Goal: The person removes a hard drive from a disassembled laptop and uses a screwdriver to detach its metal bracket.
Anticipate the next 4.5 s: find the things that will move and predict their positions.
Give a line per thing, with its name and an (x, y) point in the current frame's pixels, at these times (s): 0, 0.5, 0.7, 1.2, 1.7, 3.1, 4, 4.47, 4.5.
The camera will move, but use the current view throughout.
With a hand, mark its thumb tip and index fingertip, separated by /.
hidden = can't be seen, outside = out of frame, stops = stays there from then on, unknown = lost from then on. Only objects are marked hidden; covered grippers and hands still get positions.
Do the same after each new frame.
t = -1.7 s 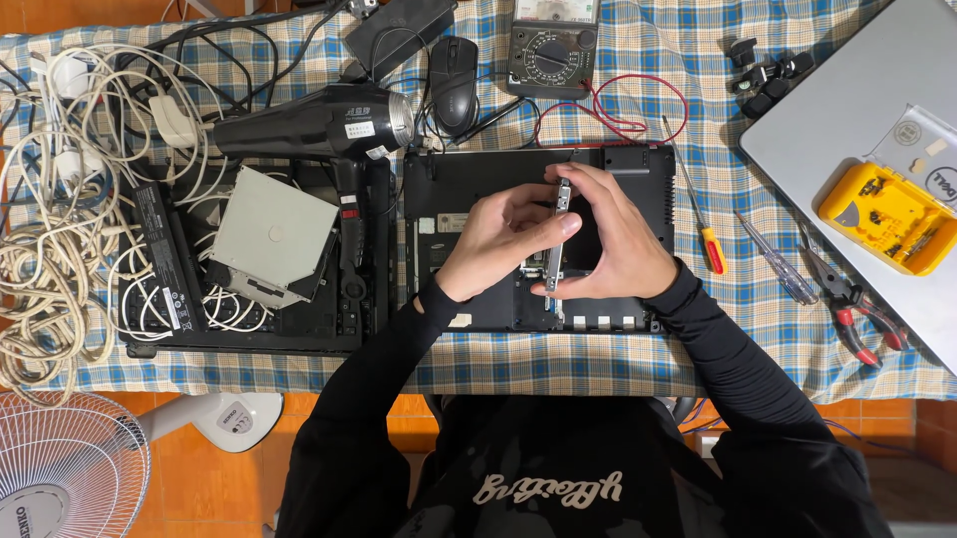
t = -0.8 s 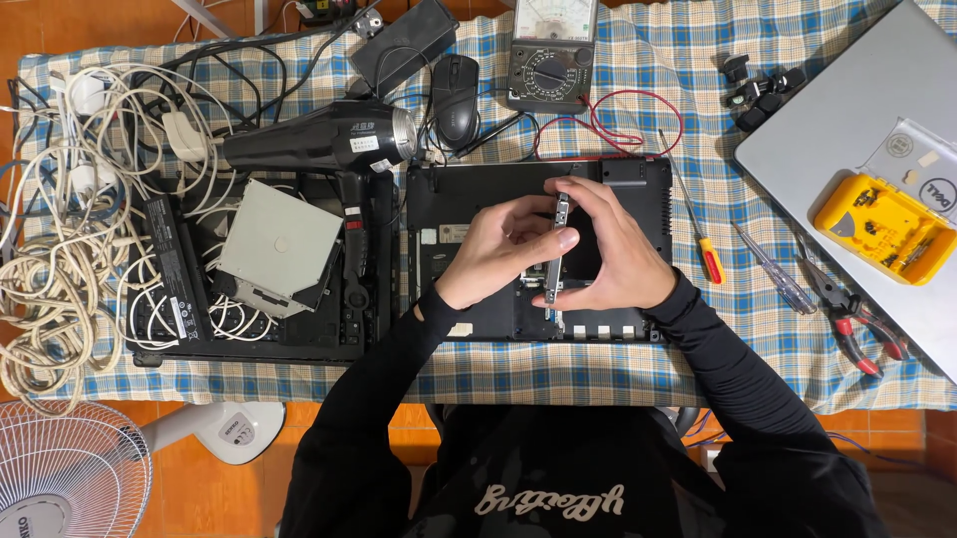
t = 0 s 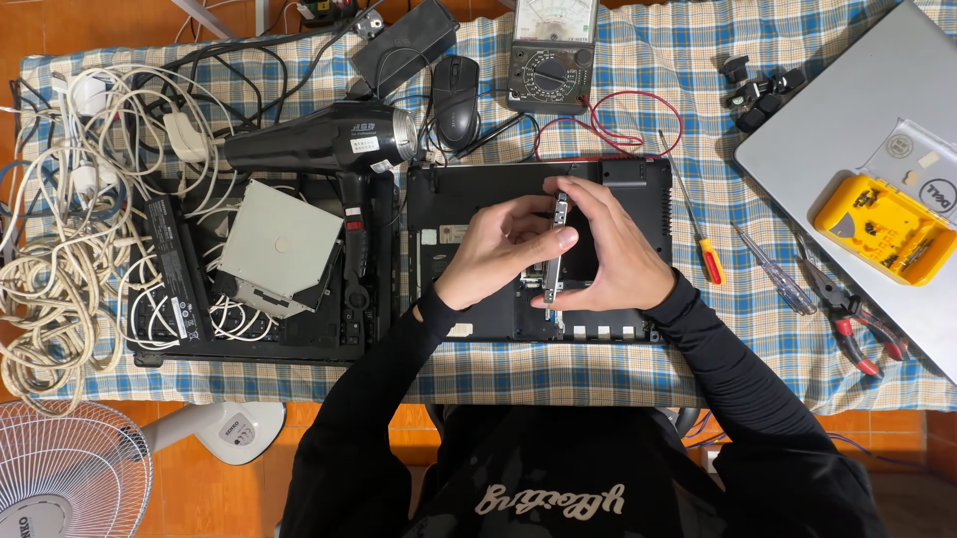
hard drive with silver metal bracket: (556, 248) (545, 244) (538, 240) (529, 245) (528, 247) stops
red and yellow screwdriver: (703, 239) (703, 239) (703, 239) (703, 239) (703, 239) (703, 239) (710, 242) (802, 269) (835, 279)
pliers with red and black handles: (846, 311) (846, 311) (846, 311) (837, 314) (856, 331) (869, 363) stops
left hand: (567, 238)/(567, 212) (554, 236)/(557, 212) (545, 230)/(553, 212) (531, 227)/(549, 217) (531, 230)/(548, 224) (518, 232)/(537, 228) (522, 231)/(540, 228) stops
right hand: (539, 307)/(561, 178) (561, 309)/(610, 167) (673, 271)/(714, 195) (810, 335)/(845, 324) (830, 352)/(857, 351) (769, 290)/(791, 286) (688, 288)/(715, 266) (807, 302)/(823, 301) (826, 302)/(842, 302)

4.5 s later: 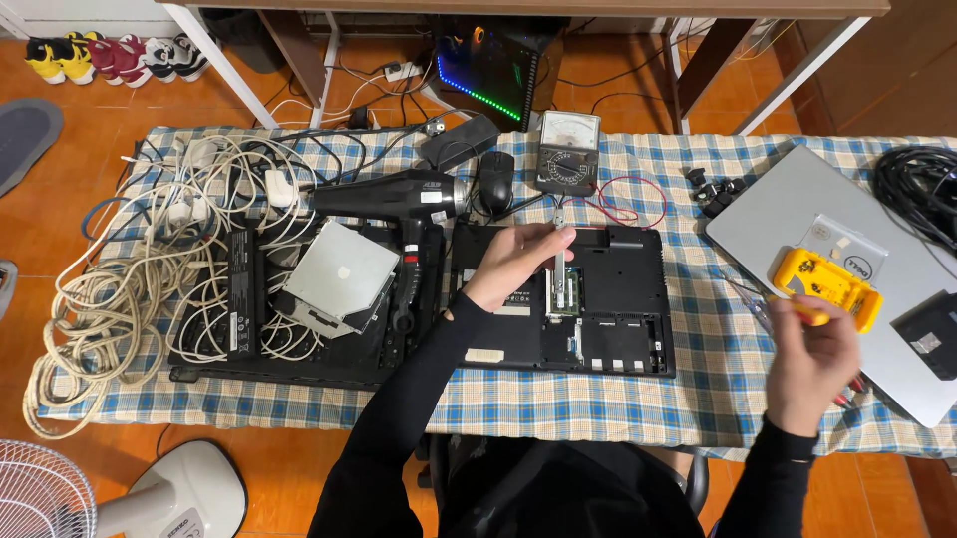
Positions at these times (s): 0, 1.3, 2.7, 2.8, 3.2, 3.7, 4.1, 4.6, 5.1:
hard drive with silver metal bracket: (559, 260) (556, 260) (542, 250) (542, 250) (542, 249) (545, 250) (552, 248) (561, 247) (559, 253)
red and yellow screwdriver: (783, 303) outside (903, 327) (904, 327) (905, 330) (905, 333) (909, 333) (898, 329) (901, 351)
left hand: (566, 235)/(569, 249) (559, 239)/(568, 239) (552, 231)/(543, 234) (552, 231)/(543, 234) (552, 229)/(543, 233) (554, 231)/(545, 233) (558, 235)/(560, 231) stops
right hand: (782, 305)/(792, 306) outside (941, 346)/outside (940, 346)/outside (947, 351)/outside (949, 353)/outside (956, 353)/outside (943, 343)/outside (931, 378)/(919, 353)

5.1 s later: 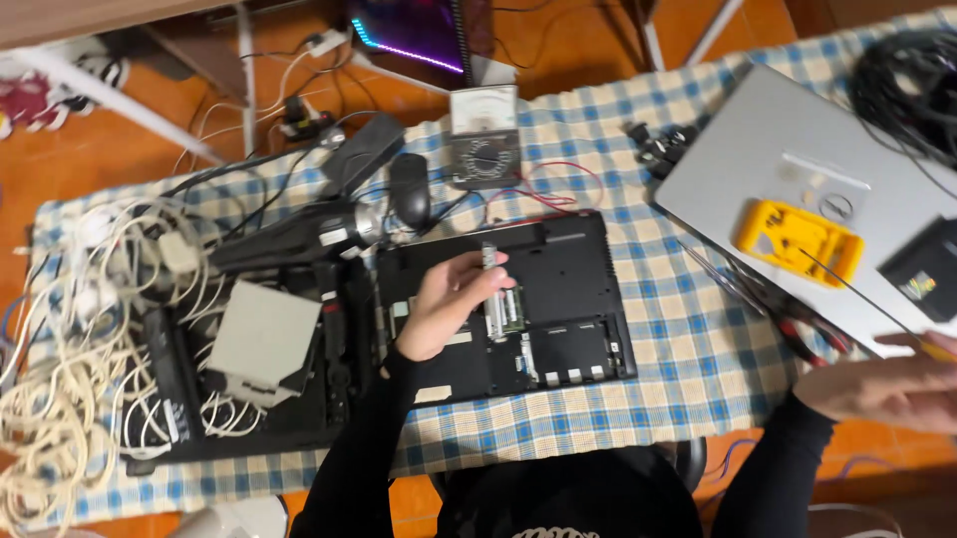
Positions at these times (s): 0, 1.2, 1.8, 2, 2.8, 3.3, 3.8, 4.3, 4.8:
red and yellow screwdriver: (906, 332) (672, 189) (638, 198) (589, 222) (551, 239) (524, 255) stops
right hand: (936, 371)/(926, 336) (726, 174)/(779, 141) (685, 185)/(726, 143) (618, 211)/(665, 178) (566, 233)/(610, 201) (535, 271)/(549, 225) (546, 252)/(539, 230) (545, 248)/(538, 231) (523, 262)/(534, 242)

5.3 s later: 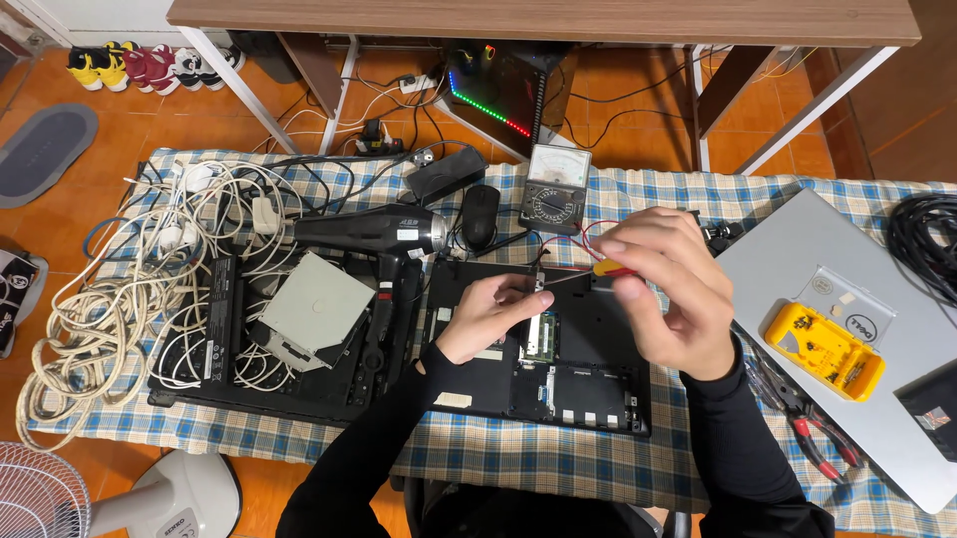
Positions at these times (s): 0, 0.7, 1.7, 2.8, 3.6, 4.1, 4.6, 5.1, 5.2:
red and yellow screwdriver: (592, 271) (597, 278) (598, 297) (601, 294) (596, 285) (595, 281) stops
right hand: (613, 274)/(611, 247) (595, 281)/(610, 259) (613, 318)/(610, 293) (598, 299)/(616, 269) (600, 286)/(609, 252) (590, 286)/(603, 262) (588, 290)/(603, 256) (616, 277)/(614, 253) (612, 278)/(613, 254)

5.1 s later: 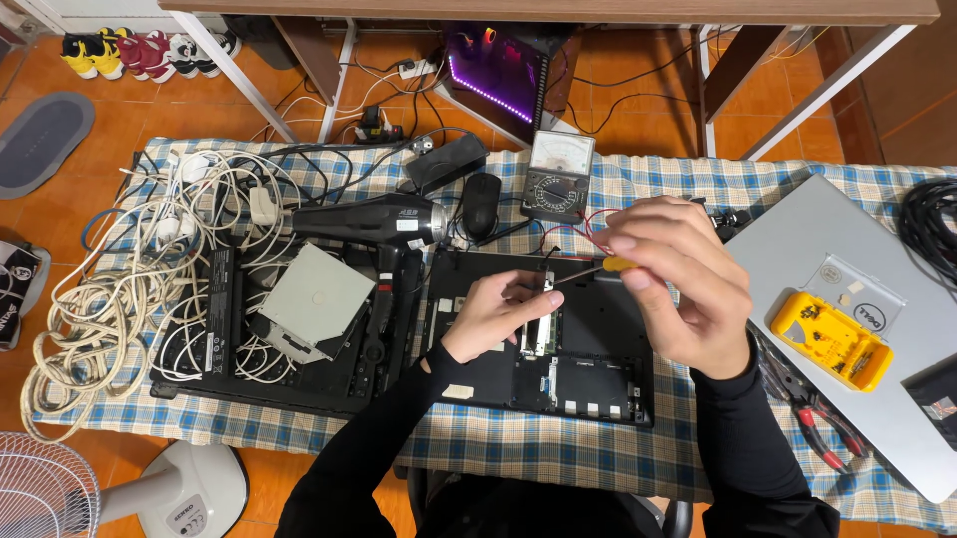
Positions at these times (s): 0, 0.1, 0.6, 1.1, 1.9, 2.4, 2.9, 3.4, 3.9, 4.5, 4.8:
hard drive with silver metal bracket: (544, 312) (544, 313) (544, 314) (546, 315) (544, 312) (537, 310) (517, 291) (522, 288) (533, 277) stops
red and yellow screwdriver: (603, 267) (602, 268) (599, 274) (604, 274) (600, 271) (650, 250) (578, 242) (536, 269) (550, 256) stops
left hand: (556, 298)/(551, 289) (555, 297)/(550, 288) (557, 302)/(551, 293) (557, 303)/(552, 291) (554, 296)/(548, 286) (548, 293)/(542, 282) (515, 273)/(498, 233) (522, 270)/(502, 223) (536, 350)/(513, 221) (543, 342)/(528, 243) (544, 341)/(533, 252)
right hand: (619, 269)/(617, 244) (615, 269)/(616, 245) (598, 284)/(613, 262) (609, 287)/(619, 244) (596, 288)/(614, 236) (680, 262)/(719, 217) (552, 315)/(557, 204) (525, 351)/(522, 226) (540, 337)/(536, 214) (549, 341)/(531, 221) (549, 340)/(529, 221)

